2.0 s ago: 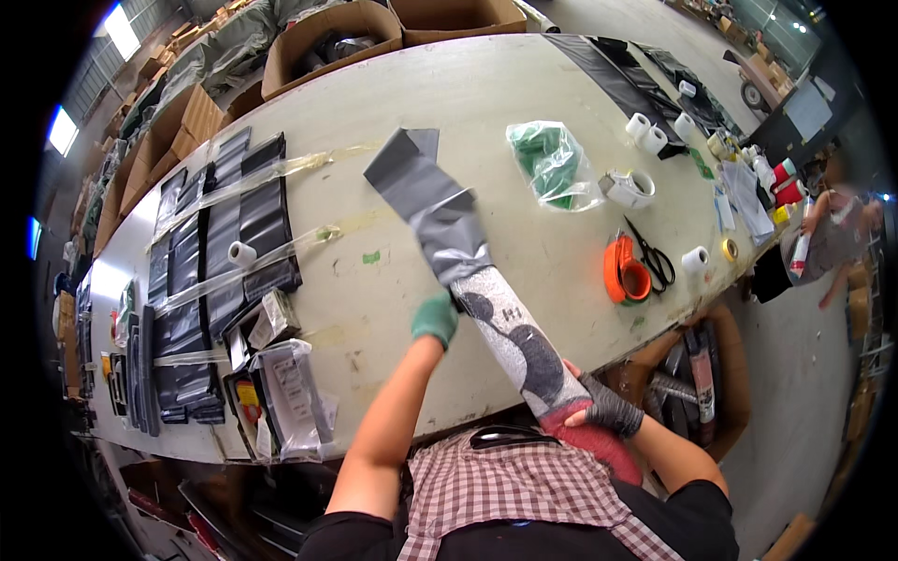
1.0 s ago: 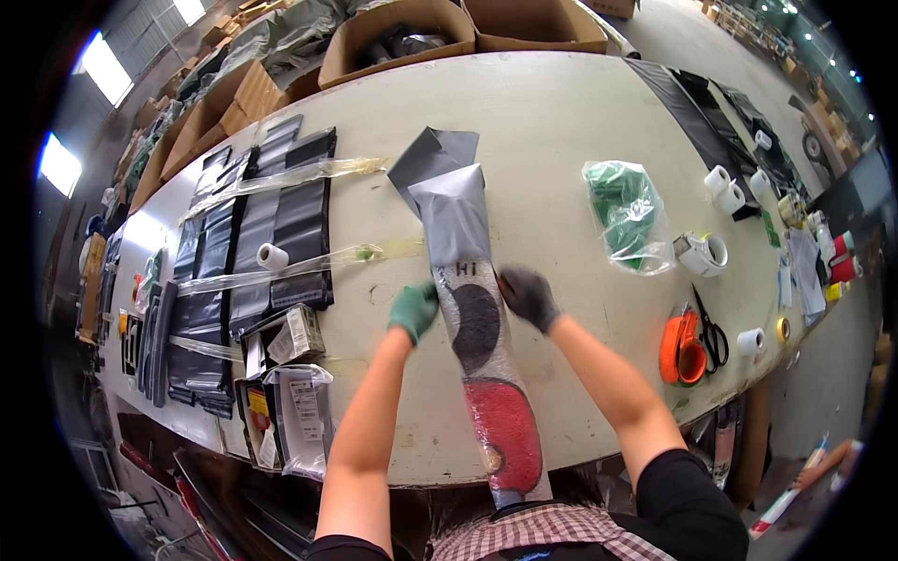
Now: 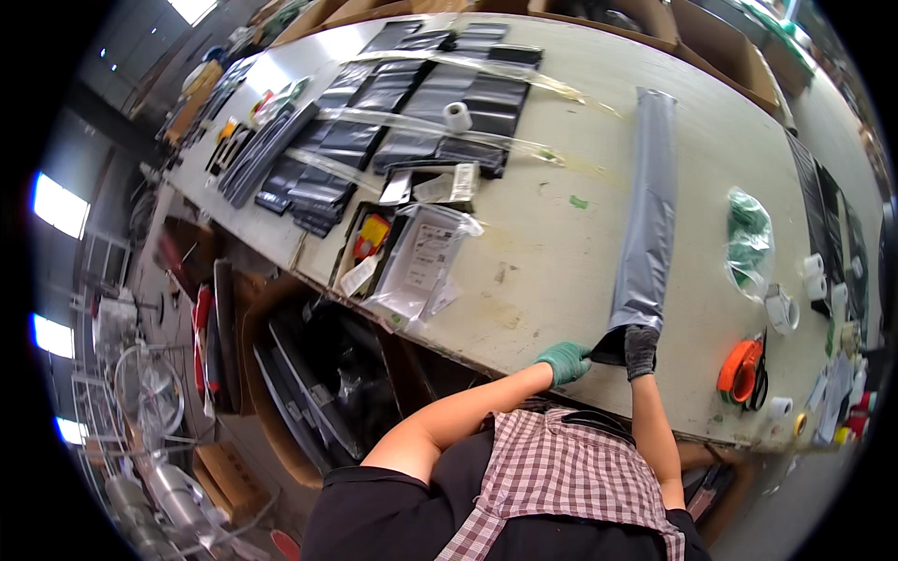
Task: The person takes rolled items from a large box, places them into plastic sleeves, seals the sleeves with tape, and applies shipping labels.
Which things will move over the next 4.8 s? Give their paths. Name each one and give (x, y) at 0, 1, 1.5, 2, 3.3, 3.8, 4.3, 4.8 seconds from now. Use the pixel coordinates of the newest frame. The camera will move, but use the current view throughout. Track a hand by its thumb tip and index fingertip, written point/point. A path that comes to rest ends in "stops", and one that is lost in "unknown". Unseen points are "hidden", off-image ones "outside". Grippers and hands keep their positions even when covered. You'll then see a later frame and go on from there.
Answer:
grey plastic mailing sleeve: (650, 224) (645, 205) (645, 207) (645, 209) (651, 204) (627, 223) (624, 245) (622, 250)
small white paper tag: (359, 275) (362, 279) (361, 278) (400, 247) hidden hidden hidden hidden
left hand: (591, 360)/(588, 357) (362, 293)/(357, 284) (362, 292)/(357, 285) (403, 261)/(394, 260) (621, 309)/(629, 296) (556, 329)/(558, 293) (589, 375)/(589, 367) (587, 377)/(593, 368)
right hand: (621, 326)/(627, 327) (620, 330)/(631, 314) (618, 329)/(628, 314) (608, 338)/(608, 328) (611, 305)/(609, 302) (601, 340)/(603, 342) (597, 367)/(586, 371) (595, 369)/(585, 373)

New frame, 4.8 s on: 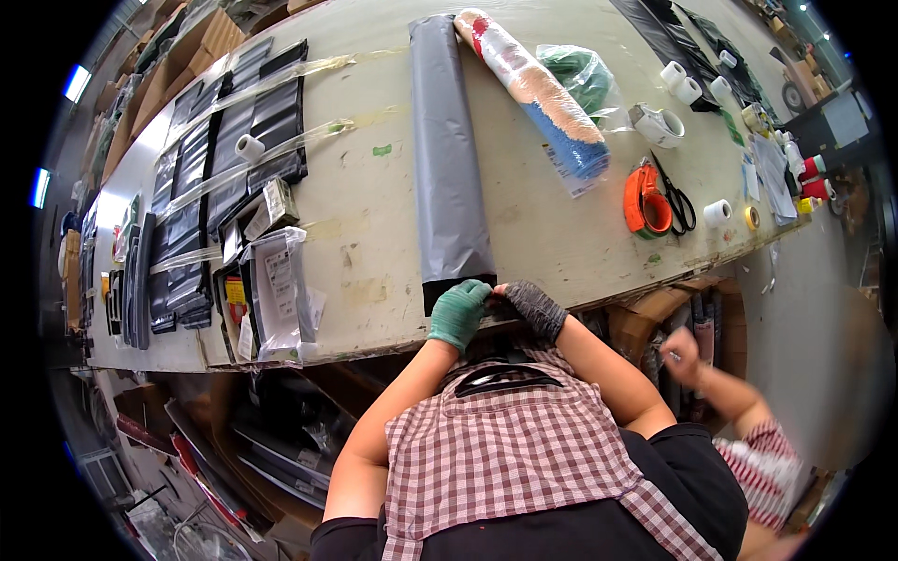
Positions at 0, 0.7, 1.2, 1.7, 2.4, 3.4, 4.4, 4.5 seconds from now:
grey plastic mailing sleeve: (449, 161) (451, 160) (446, 119) (444, 120) (441, 177) (429, 167) stops
white shipping label: (281, 280) (281, 280) (281, 280) (281, 280) (286, 276) (397, 235) (377, 279) (379, 274)
left hand: (491, 299)/(490, 287) (397, 388)/(394, 382) (428, 205)/(425, 215) (456, 266)/(441, 248) (306, 307)/(297, 305) (385, 296)/(389, 295) (400, 292)/(407, 291) (401, 293)/(407, 292)
right hand: (495, 286)/(489, 296) (511, 269)/(499, 249) (503, 190)/(504, 199) (457, 196)/(462, 139) (457, 276)/(446, 256) (401, 268)/(399, 266) (411, 289)/(407, 279) (413, 290)/(410, 282)

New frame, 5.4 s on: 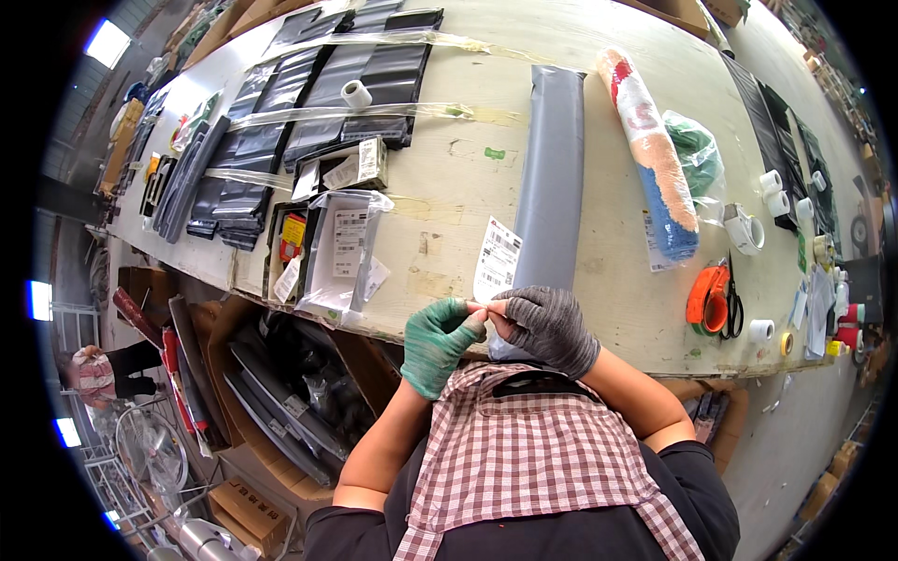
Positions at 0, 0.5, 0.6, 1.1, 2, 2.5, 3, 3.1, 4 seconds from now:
grey plastic mailing sleeve: (553, 199) (553, 199) (553, 199) (553, 199) (536, 228) (539, 253) (532, 250) (517, 254) (459, 239)
orange tape dispenser: (707, 300) (707, 300) (707, 300) (707, 300) (709, 291) (542, 414) (553, 402) (541, 415) (476, 375)
white shipping label: (497, 262) (495, 273) (485, 273) (569, 185) (526, 256) (536, 261) (534, 241) (521, 240) hidden
left hand: (482, 315)/(481, 311) (491, 320)/(483, 315) (489, 319)/(482, 313) (375, 420)/(358, 404) (540, 303)/(511, 245) (498, 368)/(505, 363) (457, 358)/(460, 357) (446, 347)/(469, 352) (383, 353)/(412, 337)
right hand: (497, 317)/(496, 307) (503, 319)/(500, 315) (504, 315)/(500, 314) (586, 209)/(583, 196) (685, 306)/(696, 312) (563, 445)/(554, 422) (565, 401)/(574, 400) (553, 420)/(564, 410) (480, 366)/(502, 368)

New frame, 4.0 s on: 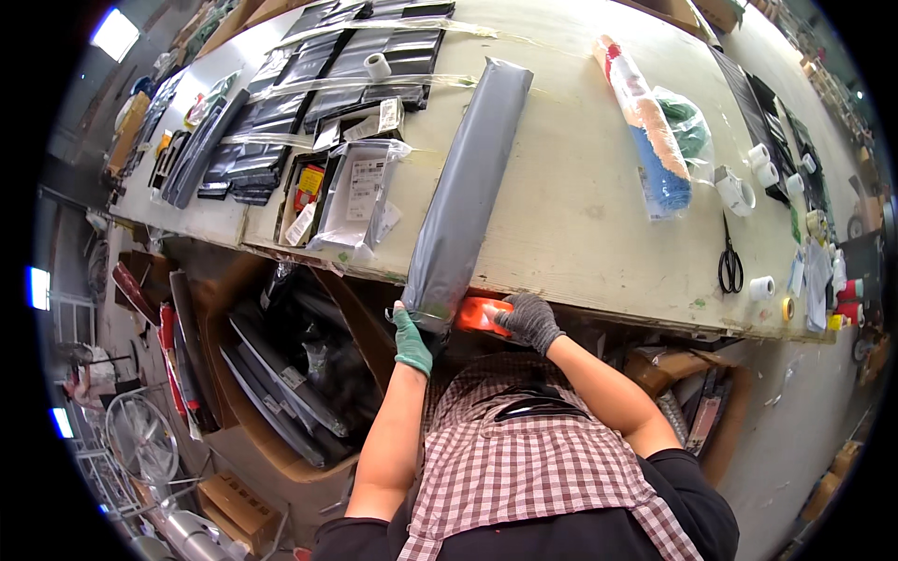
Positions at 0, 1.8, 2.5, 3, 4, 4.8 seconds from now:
grey plastic mailing sleeve: (466, 194) (278, 297) (284, 391) (284, 391) hidden hidden
orange tape dispenser: (484, 316) (708, 271) stops
rolled blue, peach and red mat: (650, 123) (650, 123) (644, 128) (651, 126) (619, 166) (596, 144)
white shipping label: hidden (282, 307) (293, 397) (293, 397) hidden hidden
white shipping label with check mark: (651, 199) (651, 199) (651, 199) (643, 194) (503, 219) (361, 183)
left hand: (390, 301)/(418, 292) (281, 331)/(291, 295) (510, 293)/(510, 279) (633, 242)/(632, 211) (497, 201)/(496, 198) (322, 175)/(317, 174)
right hand: (487, 311)/(509, 318) (443, 440)/(414, 392) (649, 208)/(668, 180) (681, 180)/(687, 162) (631, 252)/(623, 239) (592, 208)/(622, 167)

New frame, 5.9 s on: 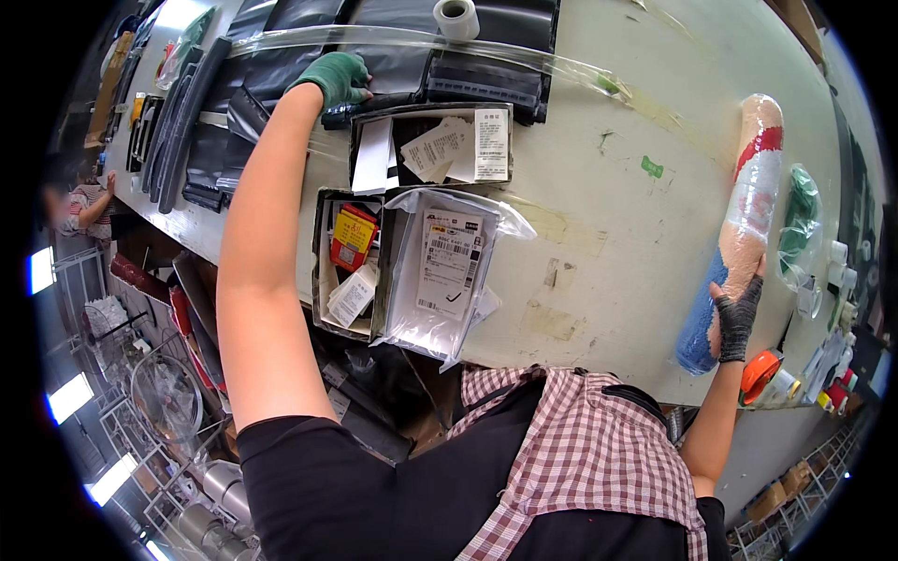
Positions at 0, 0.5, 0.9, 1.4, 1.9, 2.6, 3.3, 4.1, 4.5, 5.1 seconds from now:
white product sticker with black header: (373, 154) (373, 154) (373, 154) (373, 154) (375, 154) (597, 346) (692, 334) (677, 356) (673, 365) (757, 246)
left hand: (363, 93)/(363, 80) (366, 78)/(369, 64) (360, 87)/(361, 77) (368, 141)/(368, 117) (363, 184)/(360, 177) (593, 313)/(588, 306) (644, 383)/(641, 374) (654, 398)/(647, 391) (664, 409)/(658, 400) (431, 390)/(423, 389)
right hand: (717, 287)/(762, 254) (717, 286)/(761, 255) (717, 288)/(762, 256) (717, 288)/(762, 255) (715, 283)/(760, 252) (617, 364)/(615, 332) (682, 354)/(678, 346) (670, 399)/(676, 395) (676, 401)/(669, 393) (730, 271)/(745, 249)

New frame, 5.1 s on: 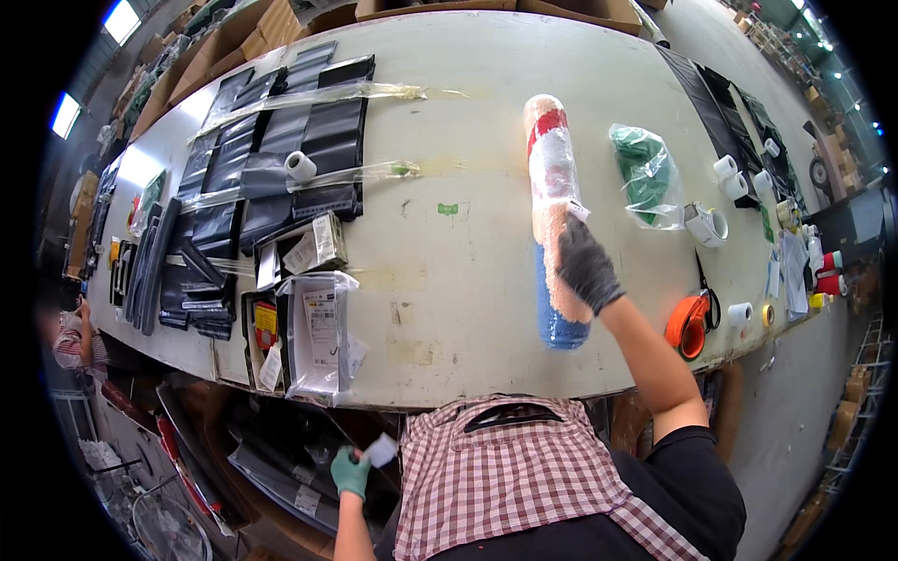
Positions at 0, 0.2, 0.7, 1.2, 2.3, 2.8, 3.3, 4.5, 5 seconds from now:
rolled blue, peach and red mat: (557, 217) (557, 217) (559, 216) (573, 258) (590, 259) (564, 233) (600, 214) (604, 201) (618, 205)
white product sticker with black header: (575, 212) hidden hidden hidden hidden (566, 238) (573, 257) (594, 259) (607, 261)
large dark grey plastic sleeve: (702, 109) (702, 109) (702, 109) (702, 109) (702, 109) (702, 109) (724, 125) (706, 125) (699, 100)
left hand: (366, 453)/(359, 454) (373, 485)/(365, 483) (381, 438)/(374, 442) (265, 177)/(247, 165) (215, 288)/(214, 270) (480, 257)/(470, 225) (586, 228)/(561, 178) (599, 229)/(563, 185) (606, 230)/(590, 179)
right hand: (561, 248)/(566, 222) (526, 221)/(557, 175) (555, 255)/(581, 202) (578, 304)/(601, 250) (581, 288)/(616, 248) (545, 257)/(589, 230) (756, 196)/(755, 191) (736, 187)/(734, 183) (711, 117)/(710, 113)

